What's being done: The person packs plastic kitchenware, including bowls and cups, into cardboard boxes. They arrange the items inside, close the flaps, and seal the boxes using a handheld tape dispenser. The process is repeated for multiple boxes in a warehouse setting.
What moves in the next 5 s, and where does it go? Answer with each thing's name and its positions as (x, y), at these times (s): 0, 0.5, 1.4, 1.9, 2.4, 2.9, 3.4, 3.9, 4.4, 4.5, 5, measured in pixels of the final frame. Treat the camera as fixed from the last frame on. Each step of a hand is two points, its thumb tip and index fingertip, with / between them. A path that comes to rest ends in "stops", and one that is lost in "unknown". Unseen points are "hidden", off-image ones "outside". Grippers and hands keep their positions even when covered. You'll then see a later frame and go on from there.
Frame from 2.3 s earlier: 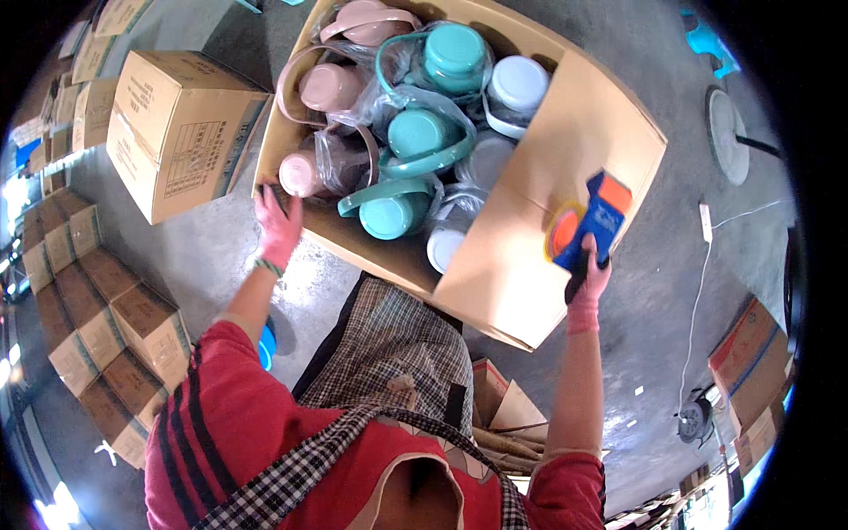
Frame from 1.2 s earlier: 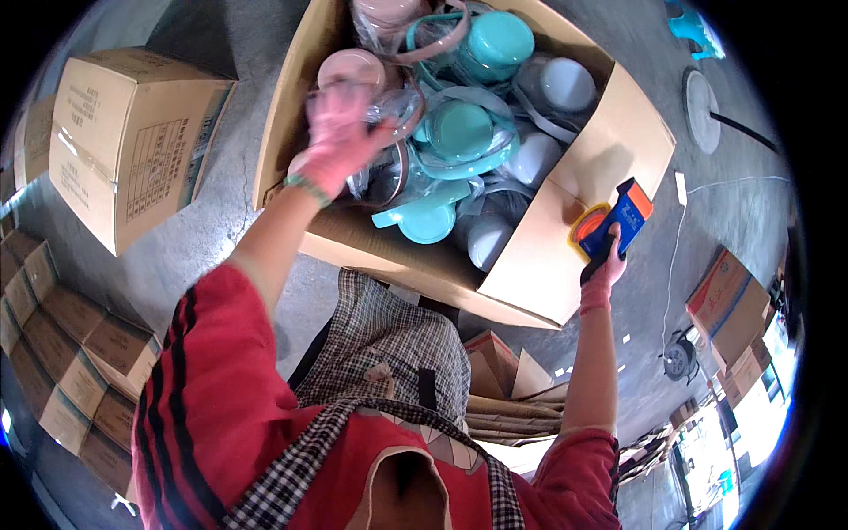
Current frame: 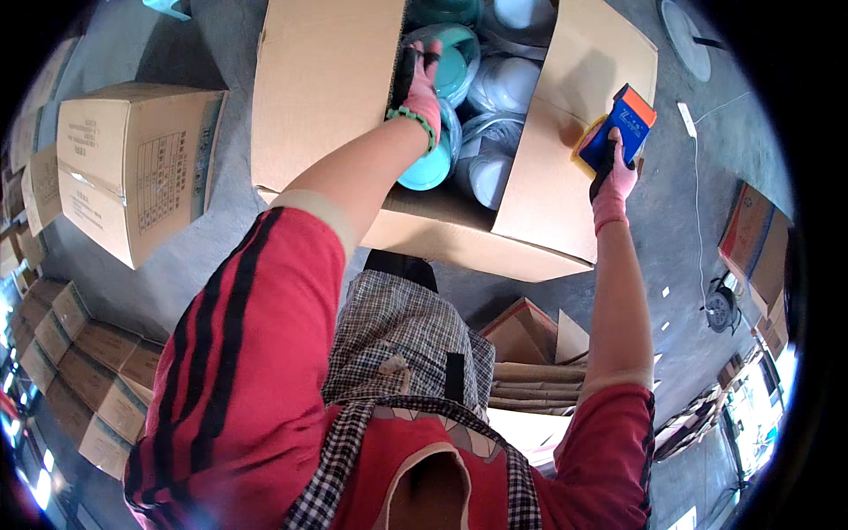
blue and orange tape dispenser: (616, 132) (618, 143) (615, 129) (695, 76) (619, 141) (602, 147) (663, 119) (652, 42) (585, 11) (555, 21) (564, 39)
large cardboard box of flasks: (450, 119) (478, 117) (441, 146) (448, 71) (468, 78) (453, 92) (473, 89) (474, 89) (479, 74) (469, 74) (445, 69)
left hand: (411, 84)/(430, 60) (391, 116)/(376, 61) (216, 225)/(244, 227) (397, 127)/(340, 85) (436, 76)/(417, 34) (403, 56)/(388, 43) (423, 59)/(372, 38) (433, 62)/(382, 43) (436, 69)/(404, 51) (431, 80)/(411, 56) (433, 52)/(407, 18)
right hand: (615, 130)/(616, 134) (616, 139)/(609, 144) (618, 126)/(613, 133) (685, 89)/(682, 89) (615, 158)/(613, 155) (597, 181)/(606, 163) (670, 132)/(659, 131) (657, 38)/(643, 36) (601, 32)/(596, 28) (568, 40)/(574, 37) (577, 61)/(572, 53)

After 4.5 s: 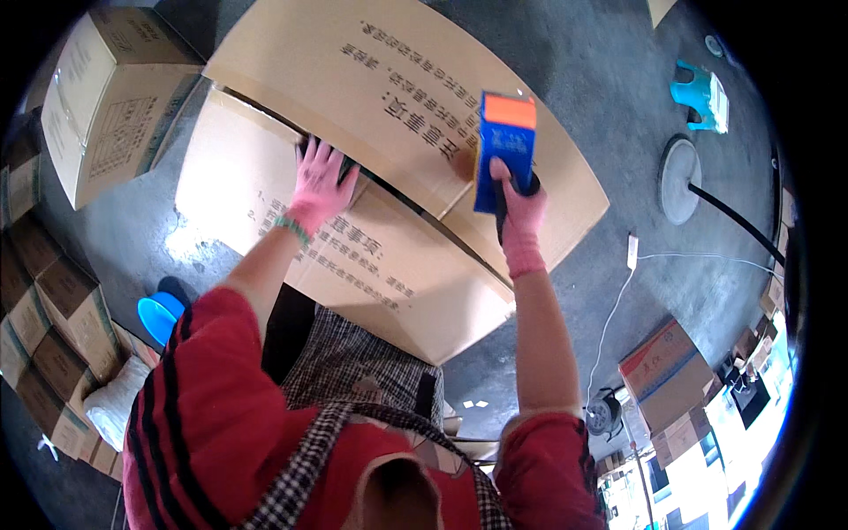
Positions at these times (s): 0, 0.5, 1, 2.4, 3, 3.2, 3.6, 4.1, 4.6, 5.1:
blue and orange tape dispenser: (504, 152) (489, 183) (437, 224) (327, 164) (525, 311) (534, 330) (520, 308) (488, 357) (462, 387) (317, 277)
large cardboard box of flasks: (384, 179) (367, 166) (358, 162) (381, 168) (395, 191) (393, 190) (387, 187) (394, 173) (404, 125) (404, 125)
left hand: (352, 170)/(346, 140) (367, 144)/(359, 101) (368, 168)/(373, 163) (228, 60)/(225, 74) (473, 229)/(445, 190) (465, 222)/(439, 186) (501, 291)/(510, 270) (428, 259)/(432, 216) (219, 244)/(224, 220) (148, 349)/(151, 348)
right hand: (500, 179)/(517, 172) (482, 213)/(492, 196) (438, 250)/(459, 224) (347, 196)/(385, 180) (530, 329)/(540, 310) (540, 349)/(552, 325) (519, 321)/(528, 312) (476, 372)/(497, 362) (431, 372)/(437, 371) (299, 291)/(331, 277)

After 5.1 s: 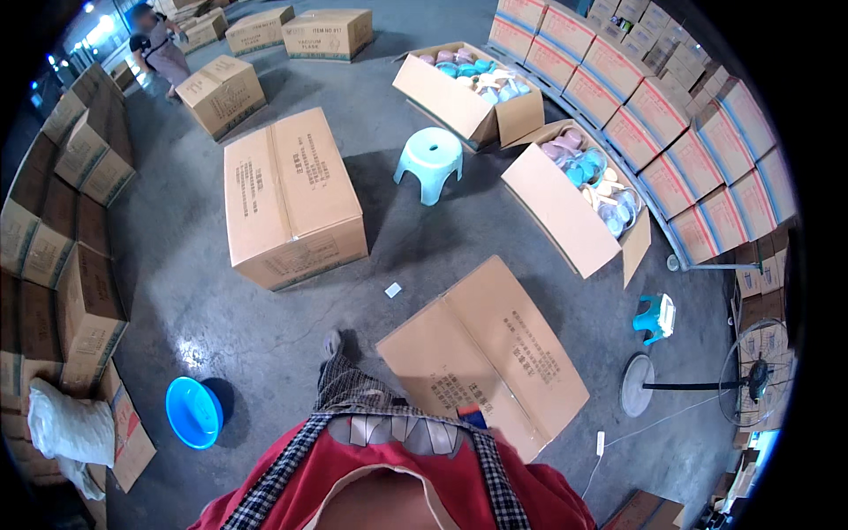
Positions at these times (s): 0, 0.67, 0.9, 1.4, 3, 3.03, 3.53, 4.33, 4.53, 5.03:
blue and orange tape dispenser: (472, 417) (448, 329) (471, 289) (509, 215) (478, 174) (477, 169) (475, 161) (455, 130) (435, 137) (458, 108)
large cardboard box of flasks: (464, 93) (464, 93) (464, 93) (464, 93) (467, 94) (467, 97) (457, 119) (450, 112) (442, 114) (448, 91)
left hand: (239, 427)/(237, 428) (239, 307)/(237, 315) (250, 287)/(247, 295) (343, 152)/(340, 156) (457, 83)/(456, 83) (456, 84)/(455, 84) (425, 86)/(425, 89) (413, 73)/(415, 75) (407, 70)/(411, 72) (455, 72)/(463, 73)
right hand: (464, 421)/(474, 420) (443, 341)/(449, 355) (476, 341)/(479, 355) (507, 211)/(506, 222) (470, 165)/(473, 183) (471, 160)/(472, 177) (485, 161)/(481, 163) (468, 129)/(467, 135) (451, 139)/(447, 143) (472, 88)/(474, 101)

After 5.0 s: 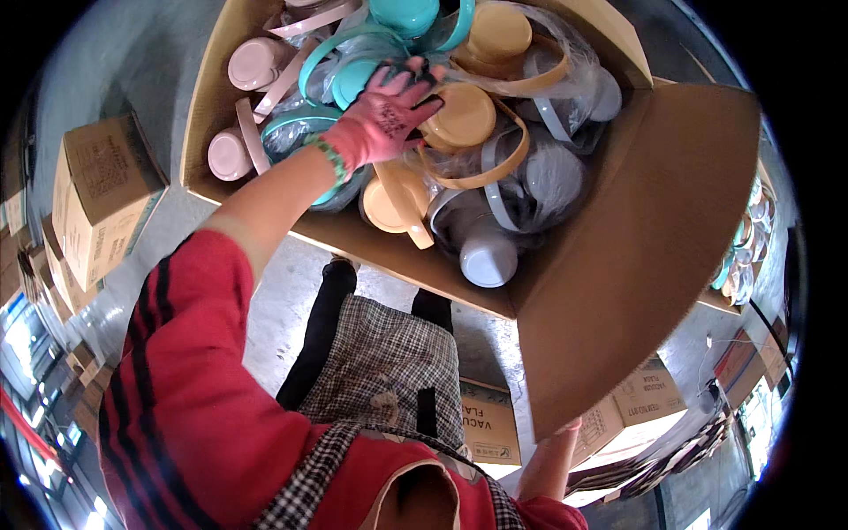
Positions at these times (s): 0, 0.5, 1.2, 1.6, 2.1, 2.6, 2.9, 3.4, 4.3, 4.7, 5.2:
blue and orange tape dispenser: (549, 332) (610, 334) (624, 322) (544, 86) (542, 180) (536, 174) (534, 173) (583, 99) (683, 63) (506, 88) (474, 129)
large cardboard box of flasks: (417, 146) (444, 156) (427, 143) (387, 133) (332, 138) (347, 124) (361, 154) (380, 77) (437, 83) (398, 95) (390, 98)
left hand: (420, 141)/(432, 102) (492, 41)/(494, 16) (473, 212)/(480, 168) (346, 218)/(342, 176) (184, 159)/(199, 151) (257, 211)/(253, 172) (211, 201)/(216, 209) (322, 184)/(244, 131) (355, 145)/(291, 102) (361, 140)/(297, 100) (340, 120)/(335, 76)
right hand: (589, 371)/(590, 355) (583, 369)/(587, 336) (614, 382)/(613, 333) (518, 120)/(547, 123) (535, 190)/(547, 185) (533, 173)/(548, 172) (532, 179)/(539, 180) (587, 91)/(581, 100) (708, 75)/(680, 58) (507, 116)/(518, 110) (491, 154)/(503, 132)

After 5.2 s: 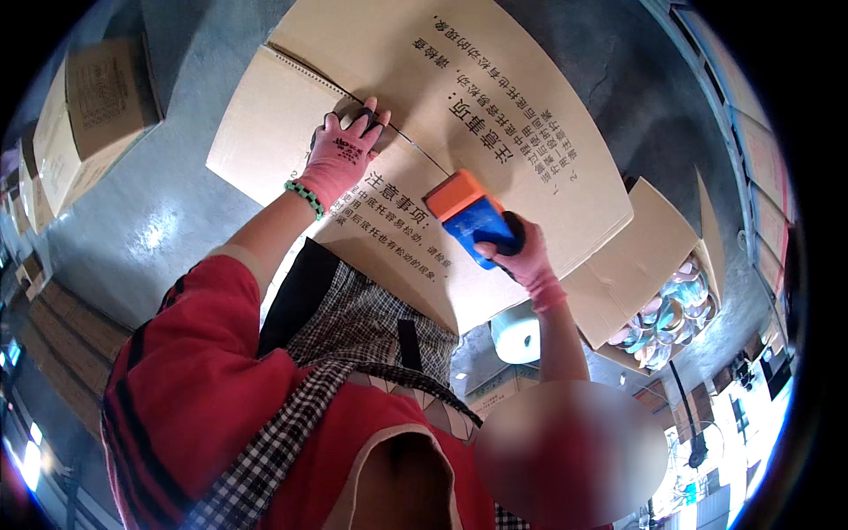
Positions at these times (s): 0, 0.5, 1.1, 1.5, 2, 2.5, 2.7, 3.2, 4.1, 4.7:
blue and orange tape dispenser: (473, 219) (463, 208) (366, 124) (369, 137) (542, 311) (543, 305) (516, 273) (483, 381) (420, 434) (473, 434)
large cardboard box of flasks: (417, 152) (399, 136) (397, 131) (432, 155) (437, 178) (453, 177) (459, 166) (471, 183) stops
left hand: (368, 156)/(378, 112) (415, 157)/(421, 156) (274, 38)/(273, 58) (260, 31)/(256, 38) (475, 245)/(475, 206) (513, 264)/(516, 233) (505, 284)/(510, 268) (504, 281)/(505, 260) (480, 360)/(473, 347) (497, 347)/(494, 325)
right hand: (477, 251)/(493, 224) (468, 242)/(483, 217) (363, 139)/(398, 134) (372, 163)/(399, 155) (545, 330)/(558, 311) (540, 323)/(550, 312) (500, 265)/(503, 259) (478, 386)/(479, 387) (424, 434)/(415, 434) (476, 436)/(467, 434)

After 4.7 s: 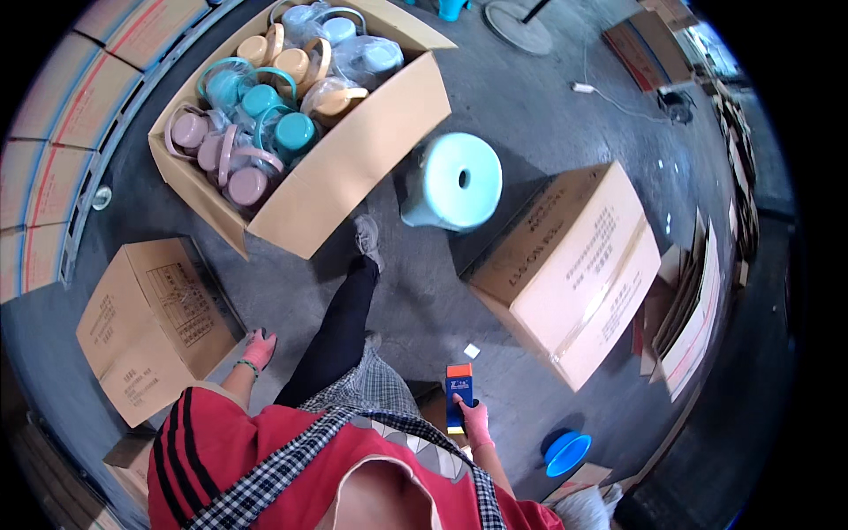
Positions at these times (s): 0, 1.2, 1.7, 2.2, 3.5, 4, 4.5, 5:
blue and orange tape dispenser: (458, 397) (479, 86) (476, 77) (481, 67) (485, 68) (478, 59) (468, 13) outside
large cardboard box of flasks: (298, 119) (310, 114) (315, 107) (312, 127) (317, 112) (318, 100) (311, 99) (306, 85)
left hand: (277, 336)/(261, 331) (278, 237)/(249, 239) (225, 124)/(199, 146) (315, 121)/(271, 126) (252, 109)/(225, 117) outside (339, 54)/(320, 45) (403, 74)/(383, 53)
right hand: (455, 398)/(462, 404) (468, 78)/(474, 86) (475, 59)/(464, 66) (479, 51)/(477, 54) (488, 44)/(481, 51) (479, 35)/(475, 42) (487, 35)/(482, 36) outside

